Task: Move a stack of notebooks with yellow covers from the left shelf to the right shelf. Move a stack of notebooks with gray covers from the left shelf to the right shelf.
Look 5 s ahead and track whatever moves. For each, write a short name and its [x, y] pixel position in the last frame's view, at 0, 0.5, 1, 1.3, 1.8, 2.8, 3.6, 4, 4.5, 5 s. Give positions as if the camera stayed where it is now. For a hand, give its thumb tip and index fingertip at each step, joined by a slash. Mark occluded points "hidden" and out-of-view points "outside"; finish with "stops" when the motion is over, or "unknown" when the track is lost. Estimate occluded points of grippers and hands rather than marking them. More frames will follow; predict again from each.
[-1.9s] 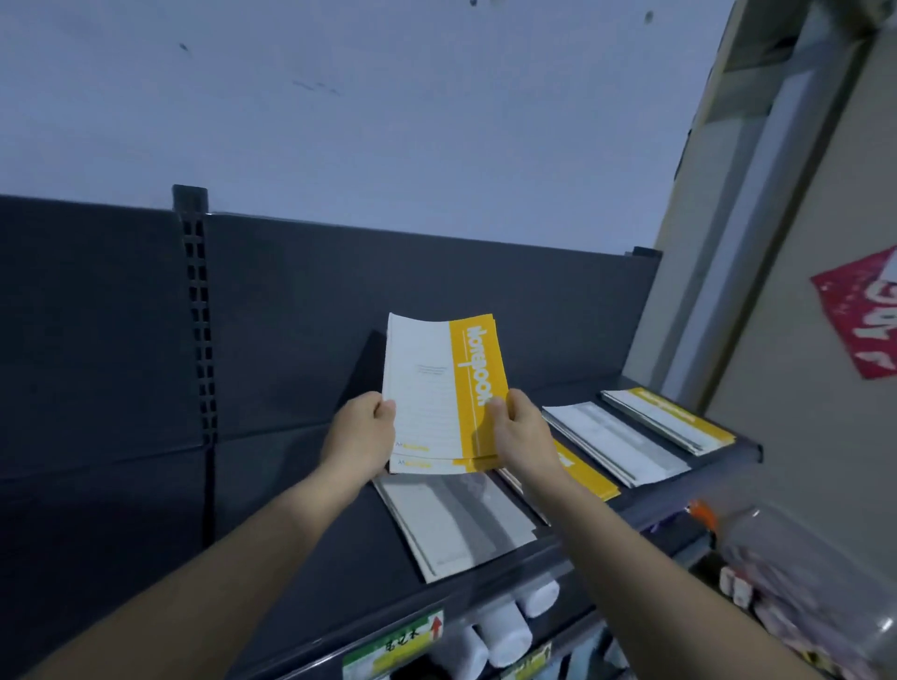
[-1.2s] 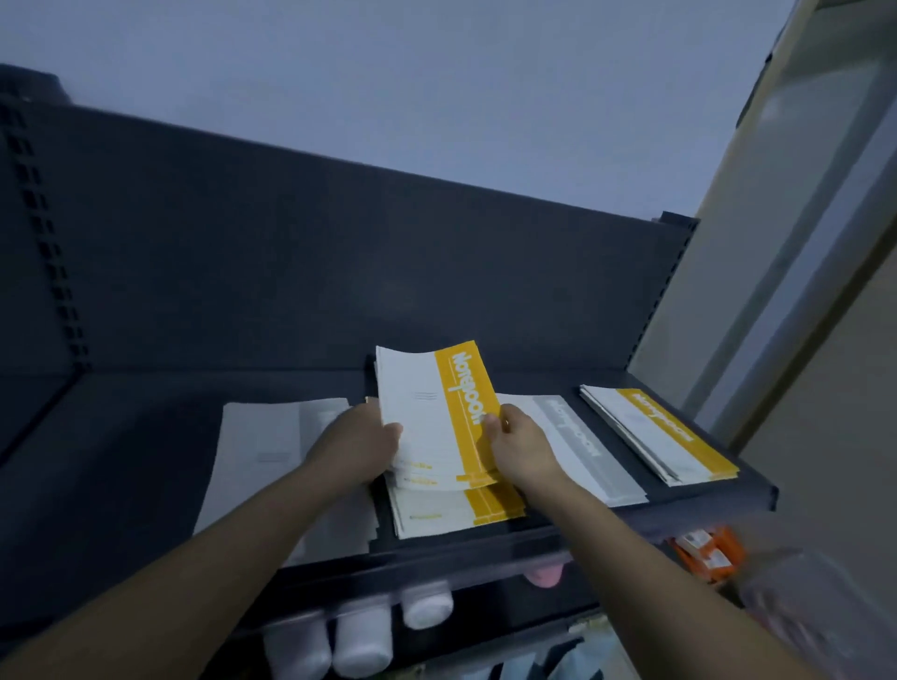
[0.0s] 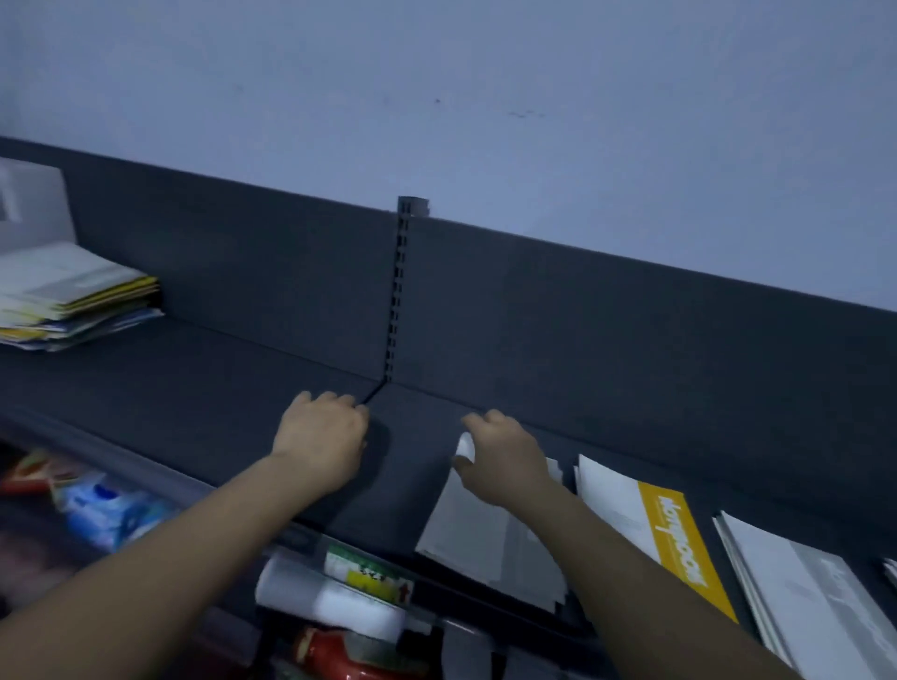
stack of gray-and-white notebooks: [66, 273] [66, 273] [66, 273] [66, 273] [54, 274] [65, 242] [179, 299] [299, 355] [437, 416] [616, 482]
left hand: [368, 428]/[363, 411] [124, 374]/[118, 358] [10, 325]/[5, 317] outside [10, 263]/outside [18, 228]/[14, 236] [149, 281]/[158, 293] [276, 344]/[280, 353] [410, 413]/[407, 419] [579, 470]/[565, 477]
right hand: [452, 451]/[466, 427] [225, 393]/[249, 369] [102, 345]/[128, 324] [65, 302]/[93, 298] [76, 282]/[74, 271] [95, 251]/[102, 264] [208, 324]/[214, 313] [339, 381]/[334, 380] [491, 446]/[492, 446] [702, 529]/[689, 530]

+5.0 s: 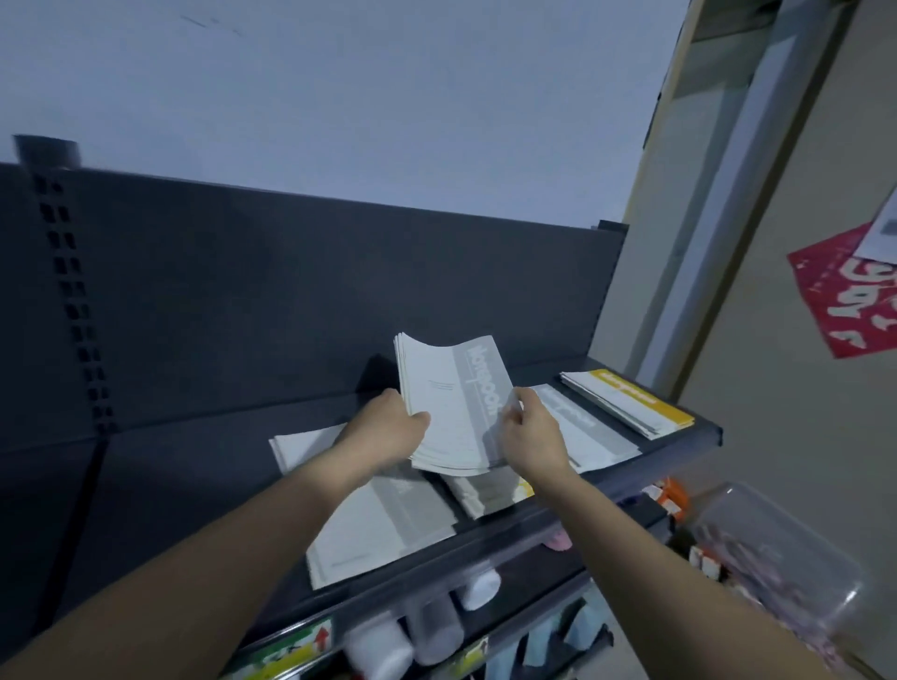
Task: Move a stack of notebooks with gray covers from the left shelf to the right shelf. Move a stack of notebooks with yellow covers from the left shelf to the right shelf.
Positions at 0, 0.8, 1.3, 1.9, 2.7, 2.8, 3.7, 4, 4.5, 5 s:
stack of gray-and-white notebooks: [455, 405] [557, 425] [554, 418] stops
left hand: [420, 412]/[410, 424] [558, 432]/[522, 420] [510, 413]/[501, 414] [121, 495]/[103, 478] unknown
right hand: [513, 407]/[504, 413] [600, 410]/[597, 415] [551, 404]/[545, 390] [288, 454]/[279, 422] outside outside unknown

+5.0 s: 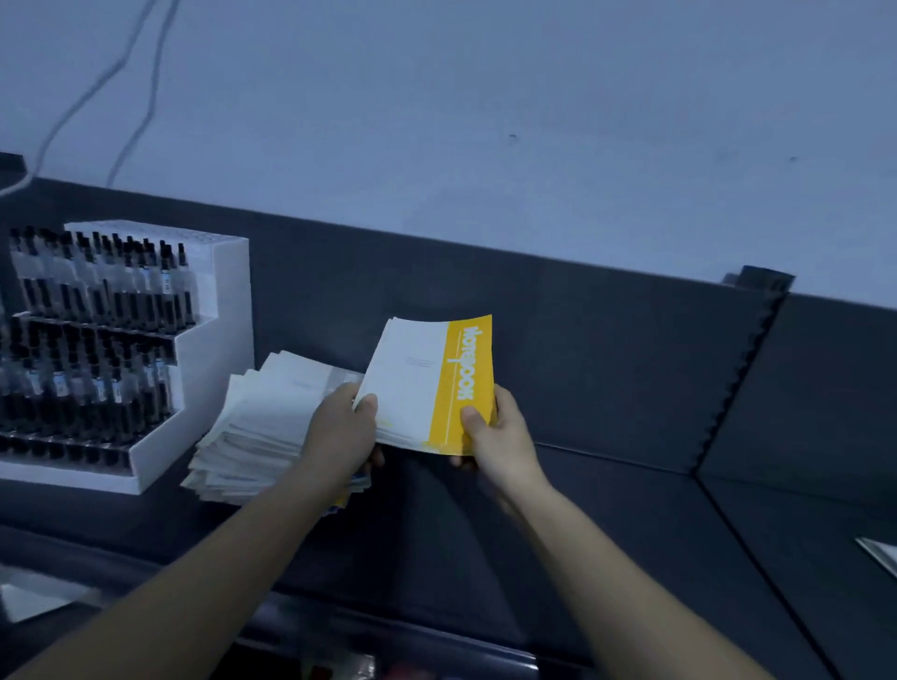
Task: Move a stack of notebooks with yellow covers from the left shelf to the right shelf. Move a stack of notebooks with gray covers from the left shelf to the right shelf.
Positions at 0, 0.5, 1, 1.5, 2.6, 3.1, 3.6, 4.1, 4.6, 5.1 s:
stack of yellow-and-white notebooks: [429, 384] [668, 453] [895, 524] outside outside outside stops
left hand: [365, 394]/[381, 407] [636, 477]/[647, 477] [879, 543]/[887, 545] outside outside outside [694, 616]/[638, 576] [423, 582]/[376, 551] [299, 445]/[264, 435] [287, 416]/[244, 407]
right hand: [468, 407]/[471, 388] [747, 487]/[743, 459] outside outside outside outside [745, 589]/[706, 526] [497, 559]/[478, 500] [354, 460]/[375, 451] [323, 456]/[340, 405]

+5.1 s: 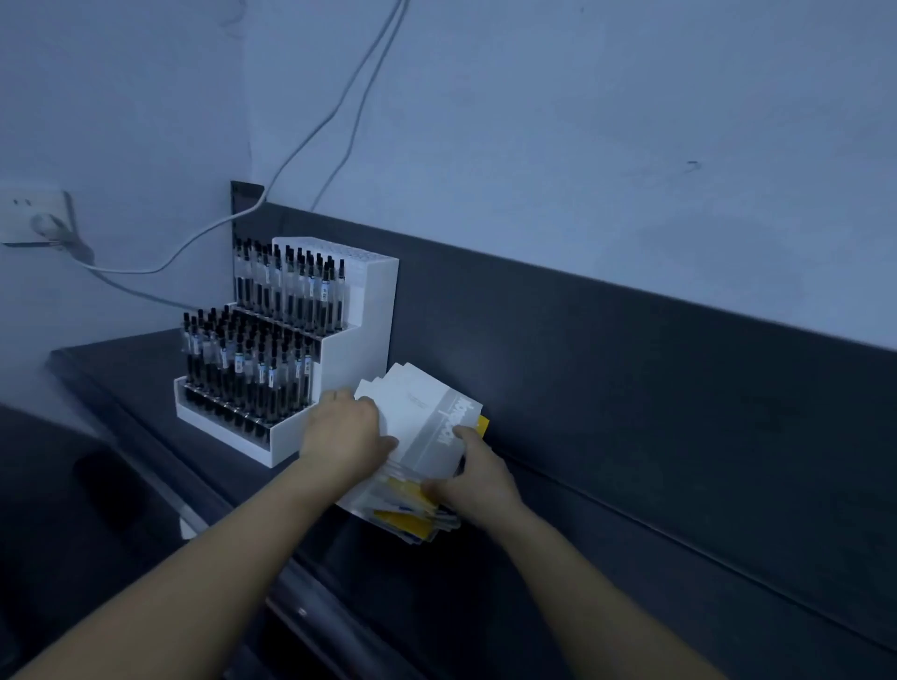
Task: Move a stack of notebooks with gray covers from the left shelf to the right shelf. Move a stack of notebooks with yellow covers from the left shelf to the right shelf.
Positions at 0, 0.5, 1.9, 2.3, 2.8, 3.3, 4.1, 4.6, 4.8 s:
stack of gray-and-white notebooks: [421, 421] [399, 416] outside outside outside outside outside stops
left hand: [397, 432]/[363, 414] [374, 423]/[342, 406] [852, 645]/[833, 619] outside outside outside outside [492, 644]/[455, 588] [404, 583]/[376, 540]
right hand: [420, 483]/[448, 432] [440, 446]/[446, 418] outside outside unknown

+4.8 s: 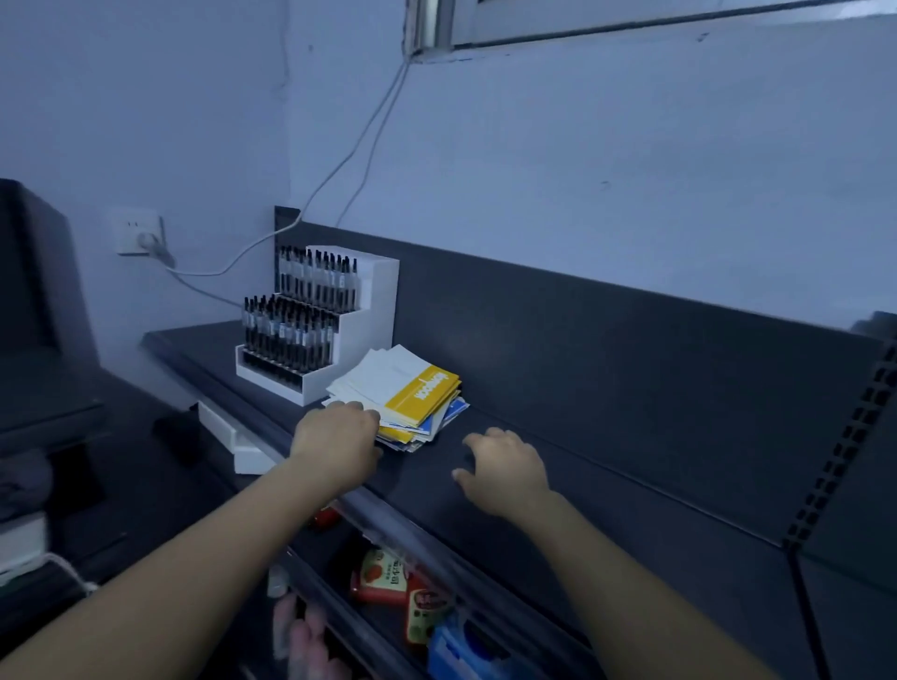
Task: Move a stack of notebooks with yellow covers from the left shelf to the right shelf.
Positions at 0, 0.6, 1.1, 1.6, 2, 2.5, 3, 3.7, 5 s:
stack of yellow-and-white notebooks: [399, 384] [401, 382] [399, 375] [385, 367] [380, 358] [379, 348] [439, 357] [674, 469] hidden
left hand: [383, 440]/[368, 421] [371, 379]/[358, 372] [381, 372]/[359, 370] [365, 357]/[347, 353] [363, 341]/[349, 343] [358, 329]/[348, 336] [399, 337]/[413, 350] [598, 455]/[630, 458] outside
right hand: [453, 467]/[467, 442] [418, 398]/[433, 405] [403, 390]/[419, 387] [399, 383]/[410, 398] [402, 382]/[414, 395] [403, 364]/[410, 387] [467, 368]/[472, 367] [739, 496]/[750, 465] unknown

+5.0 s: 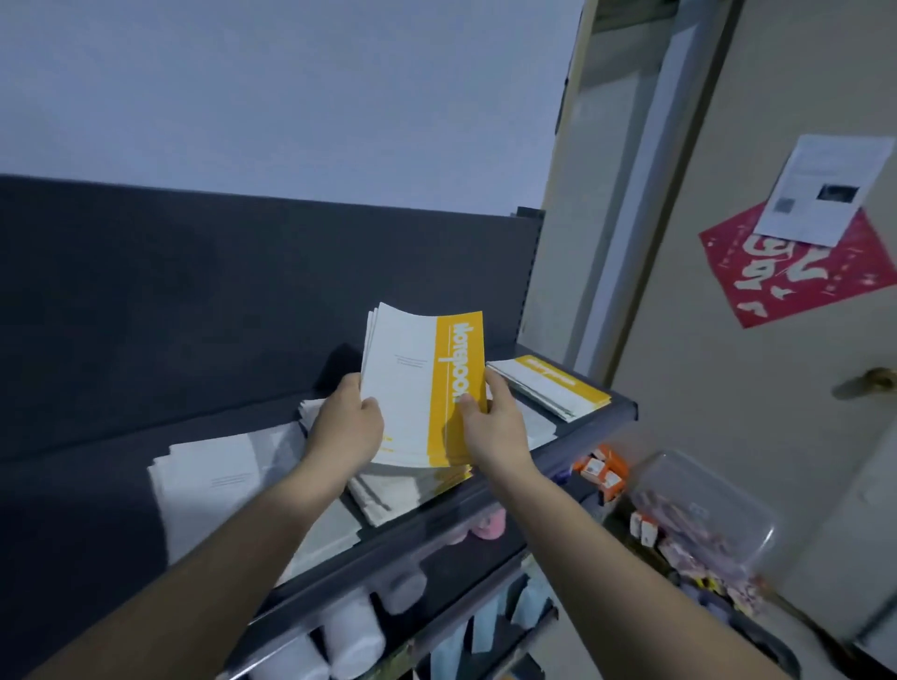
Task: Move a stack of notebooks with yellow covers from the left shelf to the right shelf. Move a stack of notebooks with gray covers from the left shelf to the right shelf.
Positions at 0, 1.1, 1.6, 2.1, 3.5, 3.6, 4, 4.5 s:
stack of yellow-and-white notebooks: [422, 387] [544, 365] [556, 382] [563, 372] hidden hidden hidden hidden
left hand: [362, 395]/[375, 382] [528, 372]/[501, 356] [545, 393]/[534, 397] [463, 381]/[449, 382] unknown
right hand: [469, 388]/[466, 364] [569, 351]/[570, 359] [564, 372]/[566, 373] [490, 367]/[478, 359] outside unknown

